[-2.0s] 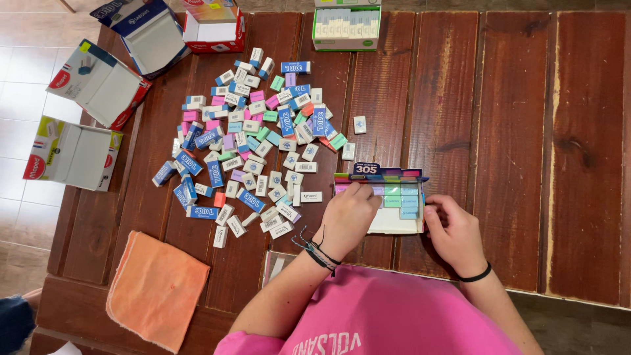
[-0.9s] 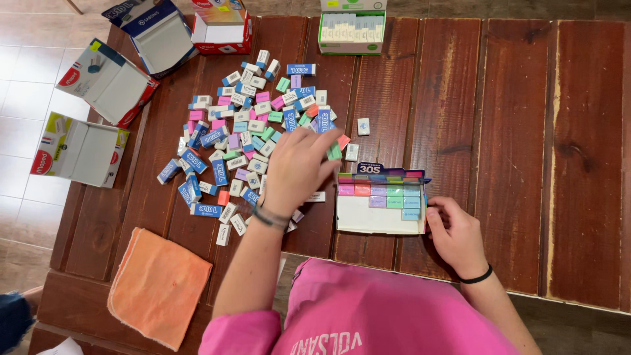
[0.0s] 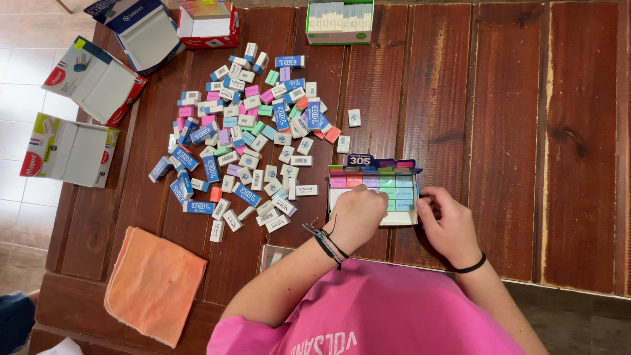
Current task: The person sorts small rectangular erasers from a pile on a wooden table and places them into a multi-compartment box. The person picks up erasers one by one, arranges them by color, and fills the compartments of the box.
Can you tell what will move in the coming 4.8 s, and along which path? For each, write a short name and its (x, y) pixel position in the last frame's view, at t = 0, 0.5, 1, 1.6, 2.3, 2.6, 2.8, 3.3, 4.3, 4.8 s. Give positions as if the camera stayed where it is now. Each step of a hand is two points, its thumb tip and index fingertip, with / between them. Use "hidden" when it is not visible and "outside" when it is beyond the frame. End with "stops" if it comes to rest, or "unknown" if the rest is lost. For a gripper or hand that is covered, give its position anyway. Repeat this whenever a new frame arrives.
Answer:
orange eraser: (333, 134) (333, 134) (338, 138) hidden hidden (356, 197) (357, 194) (346, 196) stops
left hand: (376, 209)/(375, 210) (335, 159)/(329, 160) (334, 133)/(334, 134) (339, 133)/(340, 130) (352, 208)/(346, 201) (340, 202)/(341, 206) (343, 200)/(344, 204) (308, 203)/(306, 214) (258, 193)/(261, 192) (261, 195)/(262, 188)
right hand: (423, 201)/(421, 195) (426, 200)/(423, 194) (426, 202)/(423, 196) (423, 202)/(422, 196) (418, 206)/(419, 199) (418, 205)/(419, 199) (419, 206)/(421, 199) (425, 203)/(425, 196) (290, 215)/(288, 211) (298, 216)/(292, 216)

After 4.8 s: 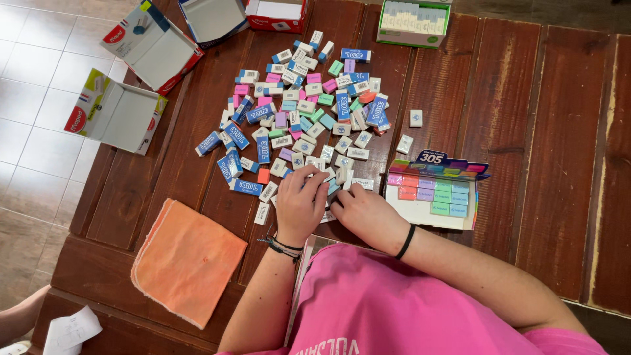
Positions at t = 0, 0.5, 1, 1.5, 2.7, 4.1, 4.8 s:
purple eraser: hidden (368, 204) (404, 216) (416, 210) (426, 208) stops
light blue eraser: (332, 186) (332, 186) (332, 186) (332, 186) hidden (464, 223) (460, 225)
left hand: (326, 179)/(327, 173) (327, 215)/(335, 182) (406, 224)/(413, 208) (412, 216)/(412, 204) (337, 186)/(322, 187) (453, 219)/(448, 221) (460, 232)/(458, 227)
right hand: (349, 208)/(343, 207) (374, 210)/(362, 201) (405, 220)/(404, 200) (449, 190)/(453, 181) (507, 213)/(504, 211) (491, 207)/(491, 208) (494, 208)/(493, 209)

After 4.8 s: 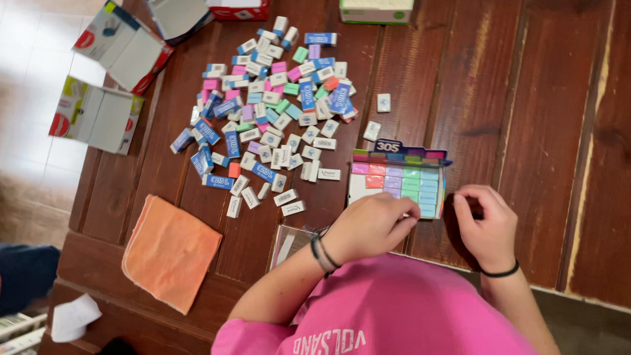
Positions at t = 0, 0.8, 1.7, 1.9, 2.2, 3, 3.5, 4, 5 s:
orange eraser: (235, 170) (237, 166) (350, 189) (378, 195) (376, 195) (381, 202) (386, 207) (402, 203) (369, 195)
left hand: (412, 220)/(414, 215) (239, 169)/(230, 170) (363, 198)/(367, 202) (357, 193)/(364, 194) (359, 194)/(364, 188) (370, 191)/(373, 193) (380, 214)/(385, 197) (396, 217)/(400, 188) (358, 196)/(358, 185)
right hand: (460, 194)/(458, 195) (478, 184)/(483, 181) (452, 199)/(450, 197) (451, 199)/(450, 199) (450, 202)/(448, 201) (450, 202)/(448, 202) (455, 204)/(453, 199) (403, 202)/(407, 187) (369, 206)/(366, 195)

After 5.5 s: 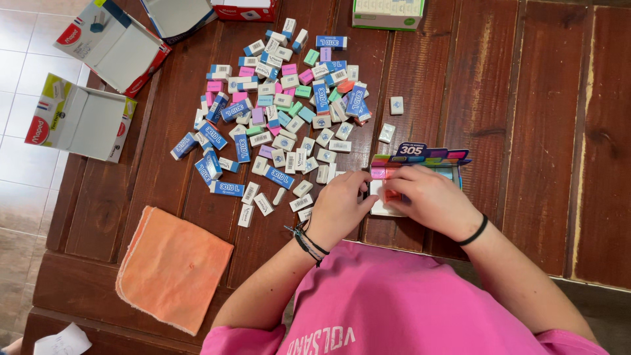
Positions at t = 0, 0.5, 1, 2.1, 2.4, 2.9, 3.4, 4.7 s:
pink eraser: (275, 130) (275, 130) (275, 130) (272, 127) (325, 166) (385, 207) (392, 195) (380, 184)
left hand: (373, 198)/(371, 182) (371, 197)/(369, 182) (366, 185)/(360, 176) (282, 126)/(262, 133) (319, 163)/(329, 167) (380, 183)/(384, 213) (375, 178)/(381, 209) (359, 188)/(355, 189)
right hand: (390, 203)/(389, 191) (386, 199)/(388, 186) (404, 207)/(410, 192) (497, 190)/(493, 193) (422, 210)/(417, 195) (395, 211)/(387, 199) (395, 202)/(393, 187) (393, 191)/(386, 179)

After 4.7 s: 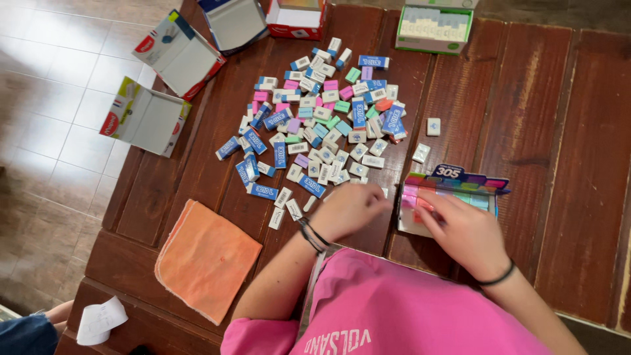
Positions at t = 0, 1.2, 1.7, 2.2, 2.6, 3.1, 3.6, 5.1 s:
pink eraser: (329, 106) (389, 150) (424, 194) (422, 203) (407, 214) stops
purple eraser: (302, 161) (302, 161) (302, 161) (302, 161) (302, 161) (302, 161) (302, 161) (445, 233)
left hand: (388, 203)/(383, 204) (387, 164)/(385, 147) (424, 205)/(414, 194) (413, 223)/(418, 213) (402, 232)/(404, 219) (402, 231)/(402, 228) (397, 229)/(396, 232) (436, 234)/(433, 231)
right hand: (421, 210)/(415, 197) (437, 210)/(432, 197) (424, 209)/(435, 191) (413, 214)/(428, 199) (411, 223)/(409, 217) (413, 224)/(409, 212) (422, 226)/(421, 210) (545, 208)/(544, 210)

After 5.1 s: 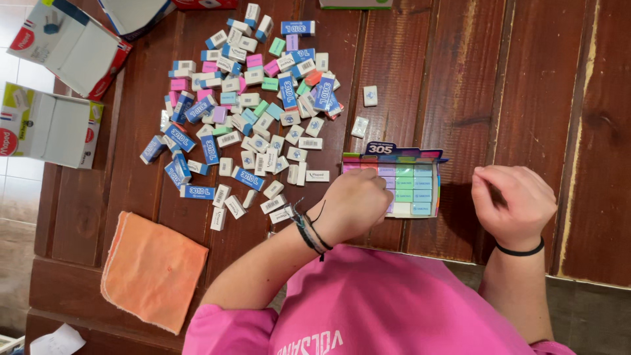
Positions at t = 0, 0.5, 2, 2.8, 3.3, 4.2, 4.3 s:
green eraser: (304, 88) (304, 88) hidden (367, 179) (403, 206) stops
left hand: (381, 209)/(378, 206) (377, 195)/(377, 199) (297, 78)/(298, 76) (374, 189)/(367, 178) (403, 207)/(400, 201) (388, 206)/(384, 210) (385, 205)/(381, 211)
right hand: (480, 170)/(479, 172) (489, 171)/(487, 175) (489, 174)/(489, 175) (475, 174)/(472, 177) (471, 177)/(469, 179) (414, 219)/(412, 207) (409, 222)/(407, 210)

